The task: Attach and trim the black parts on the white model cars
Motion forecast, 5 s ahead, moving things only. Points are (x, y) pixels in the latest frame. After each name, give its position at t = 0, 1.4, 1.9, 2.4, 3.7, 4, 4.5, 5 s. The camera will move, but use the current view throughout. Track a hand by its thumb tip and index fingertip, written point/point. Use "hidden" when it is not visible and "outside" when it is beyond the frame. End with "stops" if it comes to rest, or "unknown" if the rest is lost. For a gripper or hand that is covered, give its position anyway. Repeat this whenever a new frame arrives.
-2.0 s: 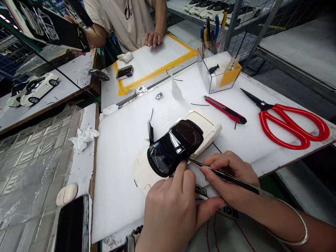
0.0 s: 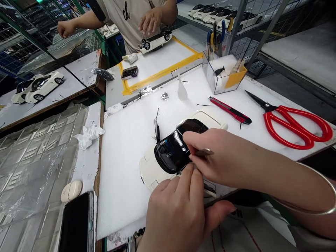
white model car with black roof: (178, 147) (169, 156) (167, 153) (166, 150) (181, 141) (188, 143) (190, 142) (174, 139)
black metal tweezers: (201, 152) (299, 27) (284, 85) (261, 173) hidden hidden (242, 96) (227, 160)
thin black trim strip: hidden hidden hidden (201, 158) hidden hidden (215, 99) hidden
left hand: (235, 204)/(202, 174) (157, 170)/(146, 158) (157, 170)/(149, 161) (152, 174)/(145, 162) (187, 163)/(187, 137) (198, 151)/(191, 125) (199, 154)/(197, 130) (152, 152)/(141, 129)
right hand: (201, 156)/(201, 156) (276, 31)/(285, 56) unknown

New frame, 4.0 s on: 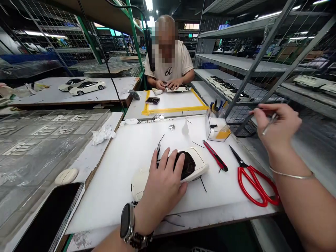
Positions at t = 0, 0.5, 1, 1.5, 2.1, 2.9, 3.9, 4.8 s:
white model car with black roof: (178, 168) (178, 167) (168, 161) (165, 151) (161, 160) (162, 160) (154, 161) (163, 162)
black metal tweezers: hidden (220, 149) (201, 191) (234, 199) (185, 171) (168, 153) (161, 165) (179, 157)
thin black trim strip: hidden (203, 145) hidden hidden hidden hidden hidden (165, 187)
left hand: (183, 177)/(184, 156) (183, 180)/(187, 161) (151, 165)/(150, 146) (173, 160)/(155, 141) (148, 177)/(155, 144) (147, 177)/(154, 145) (149, 176)/(156, 149) (151, 177)/(156, 157)

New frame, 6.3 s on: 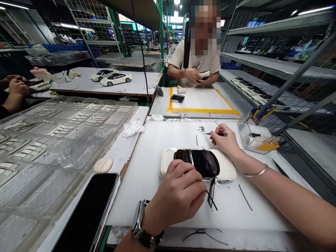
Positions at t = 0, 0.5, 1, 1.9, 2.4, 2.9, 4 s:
black metal tweezers: (216, 134) (217, 134) (262, 191) (257, 200) (268, 205) (262, 205) (286, 197)
thin black trim strip: (212, 200) (211, 198) (211, 198) (211, 197) (210, 197) (210, 197) (204, 190)
left hand: (203, 187)/(206, 191) (204, 187)/(207, 192) (208, 192)/(212, 198) (211, 195)/(213, 199) (210, 193)/(213, 198) (210, 194)/(212, 194) (200, 181)/(204, 184)
right hand: (212, 134)/(217, 134) (212, 133)/(219, 134) (266, 184)/(274, 188) (258, 196)/(269, 201) (269, 209)/(275, 205) (264, 210)/(272, 208) (268, 194)/(272, 189)

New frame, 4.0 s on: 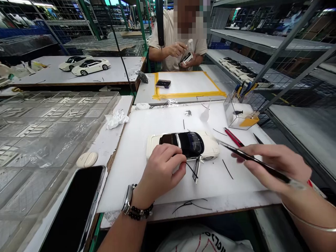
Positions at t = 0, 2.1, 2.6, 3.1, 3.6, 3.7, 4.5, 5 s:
black metal tweezers: (257, 162) (238, 157) stops
red-handled scissors: (286, 168) hidden hidden (271, 166) (269, 165) (269, 164) (264, 161) (264, 161)
small translucent glue bottle: (205, 114) (205, 114) (205, 114) (205, 114) (204, 115) (206, 112) (205, 151) (204, 153)
thin black trim strip: (192, 170) (185, 175) (188, 182) (185, 186) stops
left hand: (182, 161)/(186, 163) (181, 176)/(187, 176) (182, 177)/(187, 178) (182, 174)/(182, 188) (182, 174)/(183, 188) (181, 173)/(181, 189) (176, 170)/(178, 186) (177, 172)/(179, 186)

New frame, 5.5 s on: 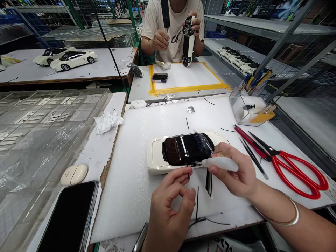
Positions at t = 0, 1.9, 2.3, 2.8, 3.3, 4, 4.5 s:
black metal tweezers: (255, 158) (260, 163) (299, 146) (230, 146) (226, 145) (237, 155) (240, 167)
small translucent glue bottle: (222, 164) (212, 108) stops
short black trim piece: (189, 170) (195, 175) (196, 174) (193, 167) (193, 168) hidden hidden
left hand: (190, 189)/(195, 207) (194, 183)/(196, 205) (193, 183)/(196, 204) (200, 193)/(200, 207) (201, 195)/(201, 208) (188, 166)/(186, 150) (187, 162)/(185, 148)
right hand: (211, 166)/(216, 166) (263, 161)/(252, 162) (272, 150)/(276, 150) (213, 155)/(217, 150) (213, 152)/(218, 147) (220, 162)/(225, 162) (225, 166)/(229, 172)

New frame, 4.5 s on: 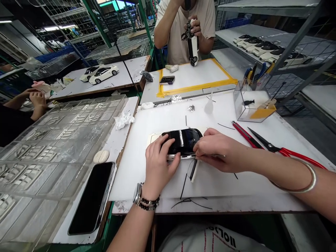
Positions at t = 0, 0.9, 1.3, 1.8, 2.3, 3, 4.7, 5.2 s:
black metal tweezers: (210, 155) (209, 150) (209, 151) (208, 152) (210, 149) (207, 150) (303, 98) hidden
right hand: (200, 154)/(203, 160) (200, 155)/(203, 157) (201, 155)/(204, 159) (200, 154)/(204, 158) (201, 153)/(206, 155) (200, 154)/(202, 156) (283, 93)/(292, 80) unknown

